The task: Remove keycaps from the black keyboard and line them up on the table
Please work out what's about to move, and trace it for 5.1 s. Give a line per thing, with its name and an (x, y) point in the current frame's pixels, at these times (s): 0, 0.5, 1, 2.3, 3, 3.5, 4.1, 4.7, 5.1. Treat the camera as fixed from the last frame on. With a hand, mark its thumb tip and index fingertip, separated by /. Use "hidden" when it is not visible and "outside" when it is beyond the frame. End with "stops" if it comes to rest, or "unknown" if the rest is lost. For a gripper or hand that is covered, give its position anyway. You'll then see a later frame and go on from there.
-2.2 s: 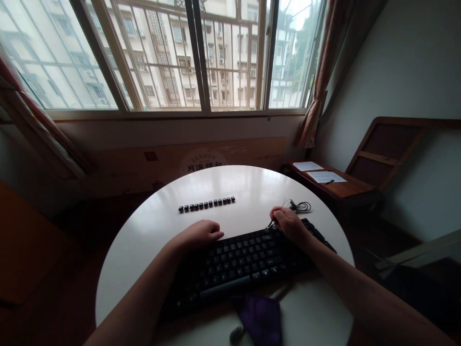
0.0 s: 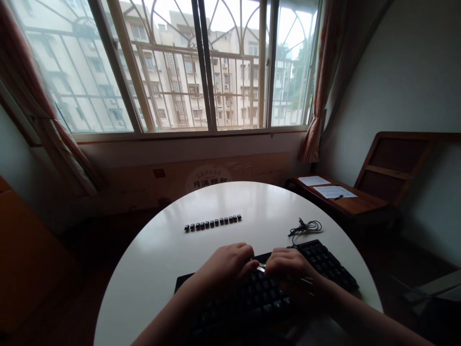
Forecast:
wire keycap puller: (272, 272) (273, 265) hidden hidden hidden hidden (301, 225) (293, 232) (298, 237)
black keycap: (255, 264) (252, 254) hidden (252, 219) (244, 219) stops
left hand: (258, 264)/(250, 269) (252, 258)/(248, 264) (252, 262)/(247, 268) (231, 263)/(224, 268) (230, 264)/(222, 270) (229, 264)/(224, 269) (231, 260)/(222, 267) stops
right hand: (278, 282)/(268, 283) (276, 271)/(270, 275) (280, 257)/(268, 255) (254, 223)/(253, 222) (245, 219)/(245, 217) (245, 221)/(244, 217) (300, 205)/(287, 221) (290, 230)/(287, 231) (294, 230)/(294, 234)

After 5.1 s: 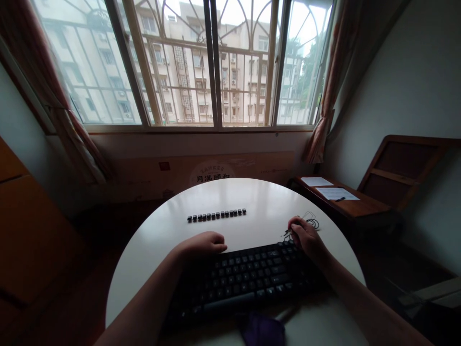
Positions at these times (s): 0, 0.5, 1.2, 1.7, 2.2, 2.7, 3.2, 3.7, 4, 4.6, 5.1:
wire keycap puller: (294, 232) (294, 229) (290, 230) (288, 232) (290, 230) (294, 230) (272, 262) (274, 257) hidden hidden hidden
black keycap: hidden (283, 243) (283, 243) (283, 243) (283, 242) (282, 236) (249, 248) (251, 243) (247, 244) (247, 222) (248, 211)
left hand: (228, 248)/(220, 254) (230, 246)/(220, 252) (231, 246)/(220, 251) (231, 245)/(220, 250) (232, 245)/(220, 250) (231, 247)/(220, 252) (253, 261)/(248, 256) (251, 253)/(246, 256) (248, 248)/(243, 253) (252, 255)/(251, 261) (234, 231)/(232, 238)
right hand: (291, 225)/(291, 229) (290, 225)/(290, 229) (286, 229)/(284, 234) (283, 231)/(281, 236) (287, 229)/(284, 234) (293, 223)/(291, 229) (270, 266)/(263, 267) (275, 262)/(269, 264) (284, 248)/(273, 247) (252, 255)/(246, 250) (249, 216)/(248, 212)

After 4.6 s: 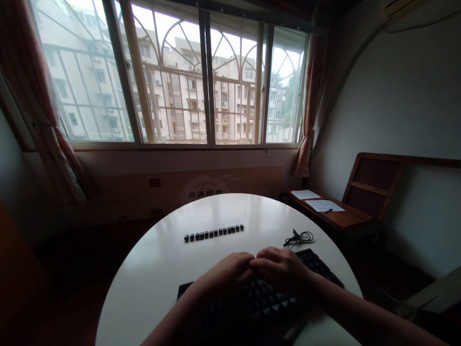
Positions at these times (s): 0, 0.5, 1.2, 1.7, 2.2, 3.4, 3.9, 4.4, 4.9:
wire keycap puller: hidden hidden hidden hidden (290, 214) hidden (295, 246) (296, 246) (239, 235)
black keycap: (250, 238) (249, 227) stops
black keycap: hidden hidden hidden hidden hidden (287, 255) (289, 254) (278, 241) (227, 232)
left hand: (258, 270)/(257, 277) (237, 247)/(235, 255) (230, 260)/(222, 273) (230, 260)/(223, 274) (230, 259)/(223, 271) (230, 259)/(221, 267) (230, 258)/(221, 267) (239, 256)/(227, 266) (231, 234)/(233, 241)
right hand: (258, 270)/(252, 265) (250, 232)/(248, 227) (247, 231)/(247, 227) (247, 231)/(245, 225) (291, 200)/(280, 214) unknown

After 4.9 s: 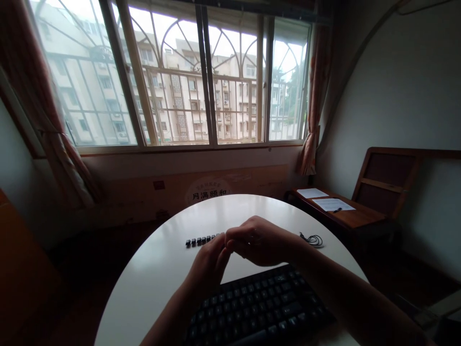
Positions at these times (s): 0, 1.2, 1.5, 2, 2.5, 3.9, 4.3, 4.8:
wire keycap puller: (238, 246) hidden hidden hidden hidden (309, 244) stops
black keycap: (225, 242) (233, 241) (253, 208) (258, 225) (254, 228) stops
left hand: (231, 244)/(234, 250) (234, 243)/(235, 248) (246, 262)/(239, 269) (246, 277)/(243, 281) stops
right hand: (230, 246)/(235, 254) (235, 250)/(234, 246) (254, 215)/(252, 211) (260, 229)/(256, 227) (257, 231)/(253, 227) (303, 241)/(302, 244) (306, 238)/(305, 248) (302, 237)/(303, 249)

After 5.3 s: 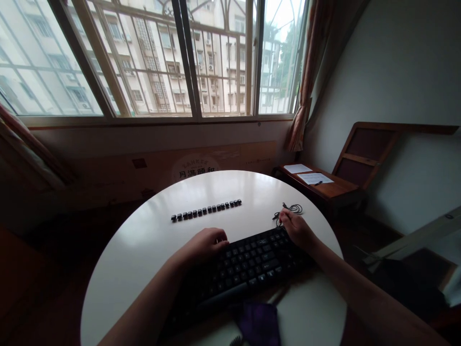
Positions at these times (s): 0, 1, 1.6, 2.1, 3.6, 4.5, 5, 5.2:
wire keycap puller: (282, 219) (237, 216) (218, 206) (221, 192) hidden hidden hidden hidden
black keycap: (279, 229) (225, 224) (212, 215) (212, 205) (240, 180) (243, 200) stops
left hand: (229, 243)/(226, 247) (225, 224)/(228, 223) (218, 217)/(220, 216) (213, 212)/(214, 209) (234, 251)/(236, 241) (235, 254)/(236, 247) stops
right hand: (280, 213)/(281, 223) (231, 212)/(231, 223) (214, 204)/(216, 215) (212, 192)/(212, 207) (239, 186)/(240, 184) (245, 204)/(244, 200) stops

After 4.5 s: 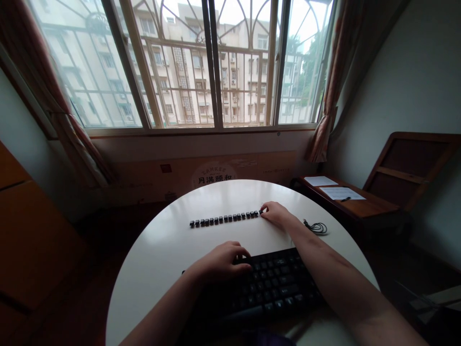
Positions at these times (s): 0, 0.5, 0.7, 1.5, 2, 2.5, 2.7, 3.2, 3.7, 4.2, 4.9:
left hand: (251, 269)/(253, 261) (250, 270)/(252, 262) (250, 269)/(252, 261) (249, 270)/(252, 262) (248, 270)/(252, 261) (249, 269)/(251, 262) (249, 270)/(252, 262) (249, 270)/(252, 262) (248, 268)/(250, 260) (227, 249)/(220, 255) (225, 237)/(211, 243)
right hand: (263, 215)/(261, 211) (262, 215)/(261, 211) (262, 213)/(261, 210) (263, 217)/(260, 211) (264, 217)/(261, 212) (263, 216)/(260, 210) (263, 216)/(259, 211) (261, 215)/(258, 212) (260, 216)/(259, 207) (260, 188)/(258, 189) (310, 202)/(293, 212)

